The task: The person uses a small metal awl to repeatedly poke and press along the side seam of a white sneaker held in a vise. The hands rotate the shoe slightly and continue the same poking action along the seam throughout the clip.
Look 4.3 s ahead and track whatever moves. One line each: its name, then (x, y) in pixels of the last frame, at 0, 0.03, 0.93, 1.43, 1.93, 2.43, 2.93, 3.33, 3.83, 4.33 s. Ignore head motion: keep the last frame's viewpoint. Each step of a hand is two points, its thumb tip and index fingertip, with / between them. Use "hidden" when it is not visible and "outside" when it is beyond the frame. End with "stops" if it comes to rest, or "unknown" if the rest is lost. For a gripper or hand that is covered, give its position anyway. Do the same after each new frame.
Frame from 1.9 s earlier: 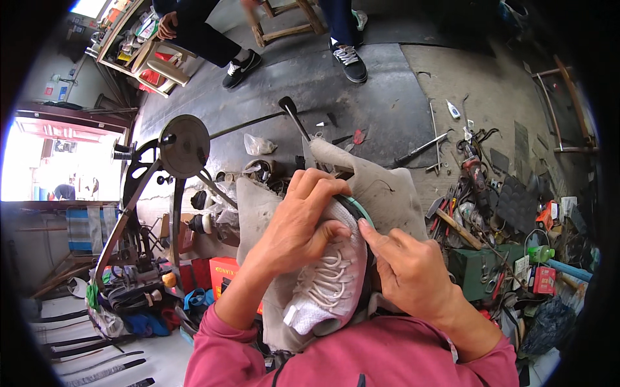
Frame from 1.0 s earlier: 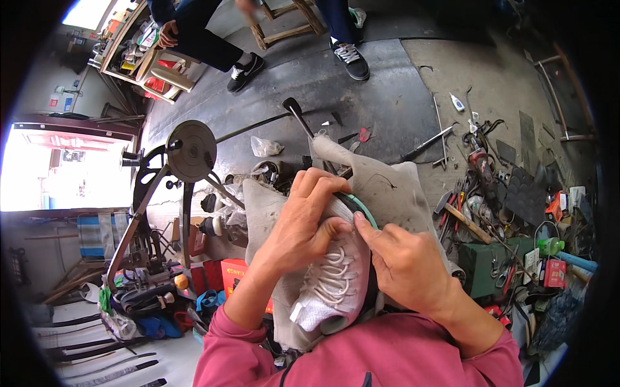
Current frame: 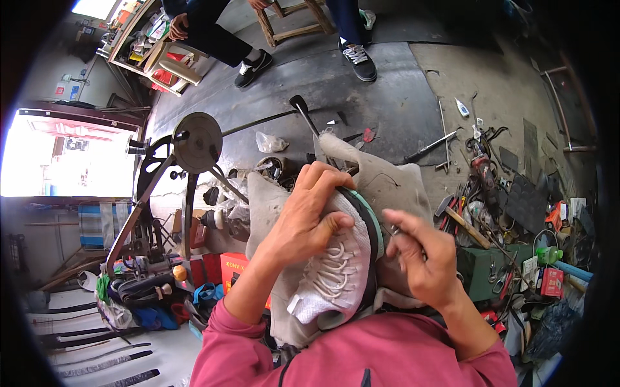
small metal awl: (394, 230) (398, 223) hidden hidden (438, 178) (440, 179) (433, 185) (427, 189) (419, 196) (390, 219)
thin dark thread: (384, 225) (384, 225) (378, 222) (388, 208) (397, 193) (396, 188) (364, 193) (356, 163) (360, 167) hidden
left hand: (359, 221)/(348, 183) (360, 221)/(348, 183) (360, 209)/(350, 189) (363, 206)/(352, 188) (362, 203)/(365, 195) (358, 193)/(356, 190) (338, 181)/(335, 178) (330, 173)/(336, 173) (342, 173)/(344, 172) (355, 196)/(351, 185)
right hand: (396, 234)/(386, 211) (401, 227)/(391, 205) (410, 228)/(406, 261) (438, 207)/(422, 243) (430, 184)/(429, 166) (441, 183)/(436, 171) (388, 209)/(391, 208) (410, 164)/(402, 174) (395, 191)/(398, 200) (366, 216)/(376, 217)

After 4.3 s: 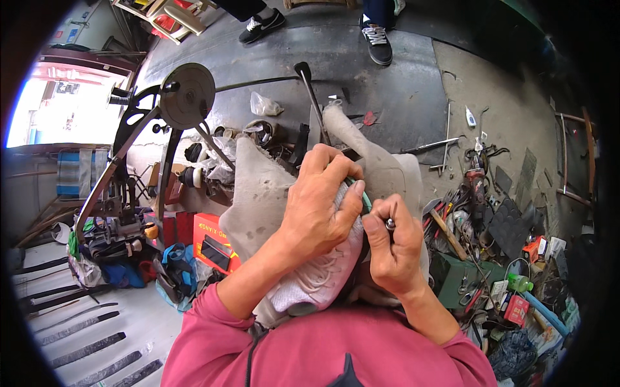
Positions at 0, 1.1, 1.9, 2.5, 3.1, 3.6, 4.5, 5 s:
white sneaker with green sole edge: (325, 265) (323, 248) (323, 243) (319, 246) (326, 251) (332, 249) (337, 239) (338, 230)
small metal awl: (389, 223) (391, 221) (386, 237) (379, 230) (435, 179) (428, 189) (412, 211) (407, 208)
left hand: (355, 188)/(353, 176) (194, 307)/(206, 317) (219, 298)/(244, 326) (227, 298)/(243, 317) (304, 249)/(285, 182) (347, 231)/(337, 150) (360, 233)/(351, 151) (362, 232)/(355, 151)
right hand: (364, 214)/(375, 217) (355, 216)/(376, 219) (353, 221)/(372, 232) (349, 217)/(365, 226) (416, 176)/(414, 174) (385, 248)/(377, 215) (405, 225)/(380, 211) (396, 225)/(380, 210)

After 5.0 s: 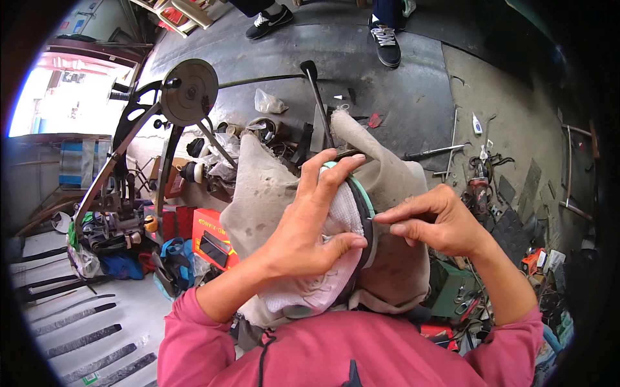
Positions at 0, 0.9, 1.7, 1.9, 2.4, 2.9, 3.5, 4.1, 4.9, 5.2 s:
white sneaker with green sole edge: (335, 237) (336, 240) (340, 241) (340, 241) (339, 243) (328, 245) (344, 232) (349, 251) (335, 242) (333, 243)
small metal awl: (407, 219) (385, 219) (388, 215) (392, 217) (392, 221) (390, 212) (405, 210) (418, 241) (392, 223) (396, 217)
left hand: (359, 241)/(356, 158) (356, 231)/(366, 170) (354, 224)/(362, 176) (355, 225)/(363, 177) (360, 230)/(371, 173) (252, 314)/(272, 301) (352, 261)/(366, 231) (363, 284)/(389, 254) (317, 297)/(335, 276) (273, 288)/(267, 277)
right hand: (395, 235)/(378, 219) (404, 230)/(386, 220) (399, 217)/(392, 210) (397, 223)/(392, 214) (398, 223)/(390, 220) (396, 220)/(387, 212) (410, 224)/(401, 212) (417, 250)/(415, 240) (391, 232)/(397, 230) (399, 223)/(400, 222)

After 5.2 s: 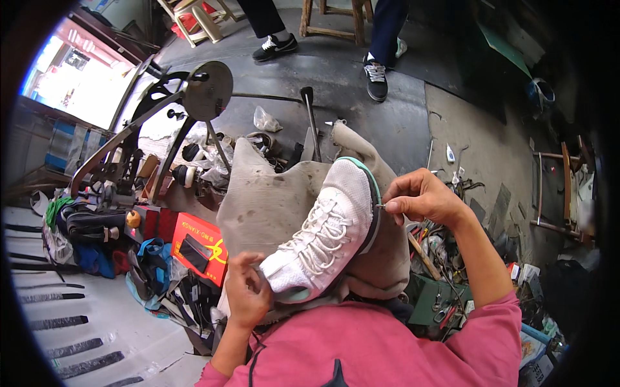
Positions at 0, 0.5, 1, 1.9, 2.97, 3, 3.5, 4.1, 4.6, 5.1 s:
white sneaker with green sole edge: (327, 232) (326, 232) (332, 232) (357, 225) (323, 231) (323, 232) (314, 231) stops
small metal awl: (385, 204) (383, 204) (386, 206) (404, 198) (386, 197) (388, 198) (398, 212) (378, 195) (379, 197) (351, 221)
left hand: (265, 279)/(260, 266) (269, 293)/(273, 285) (337, 250)/(349, 227) (380, 239)/(387, 209) (342, 245)/(349, 216) (339, 249)/(347, 220) (289, 251)/(309, 232) (294, 282)/(301, 272) (213, 278)/(209, 258) (330, 214)/(339, 153)
right hand: (388, 208)/(387, 210) (387, 207)/(385, 209) (388, 209)/(387, 213) (406, 206)/(409, 203) (365, 214)/(395, 194) (366, 214)/(397, 195) (407, 225)/(391, 176) (340, 216)/(371, 200) (361, 201)/(369, 195) (353, 233)/(350, 203)

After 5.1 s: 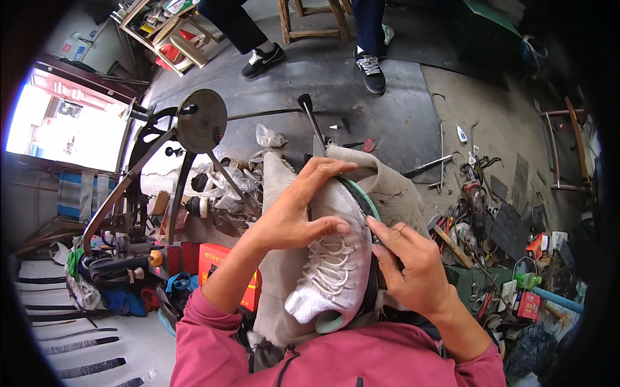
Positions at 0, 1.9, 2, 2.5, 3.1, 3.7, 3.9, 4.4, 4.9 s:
left hand: (353, 235)/(350, 166) (348, 222)/(344, 178) stops
right hand: (380, 249)/(371, 219) (383, 240)/(366, 212) (383, 241)/(367, 213) (385, 240)/(367, 212) (386, 247)/(370, 218) (373, 240)/(362, 211) (381, 245)/(368, 216) (375, 241)/(362, 212) (373, 236)/(360, 205)

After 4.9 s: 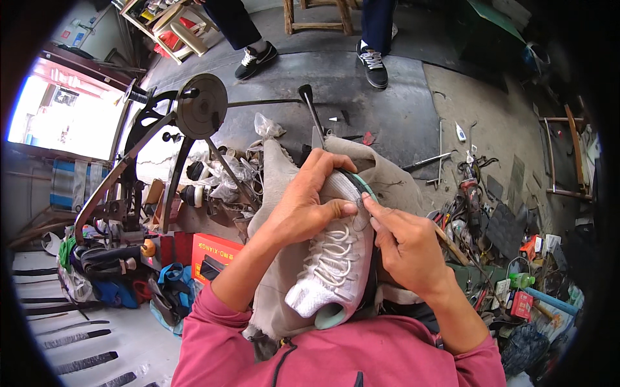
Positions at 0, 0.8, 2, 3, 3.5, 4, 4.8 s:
white sneaker with green sole edge: (336, 251) (337, 251) (335, 251) (346, 247) (348, 246) (342, 259) (341, 248)
small metal awl: hidden hidden hidden (438, 211) (442, 213) (462, 184) (423, 219)
thin dark thread: hidden hidden hidden (393, 177) (391, 212) (407, 190) (370, 188)
left hand: (352, 212)/(350, 170) (355, 210)/(349, 169) (353, 210)/(350, 168) (369, 212)/(363, 180) (367, 220)/(360, 186) (367, 206)/(379, 187) (341, 169)/(338, 174)
right hand: (377, 227)/(365, 195) (387, 227)/(370, 201) (384, 220)/(368, 194) (435, 208)/(423, 232) (432, 205)/(433, 232) (445, 183)/(434, 193) (402, 219)/(403, 212)

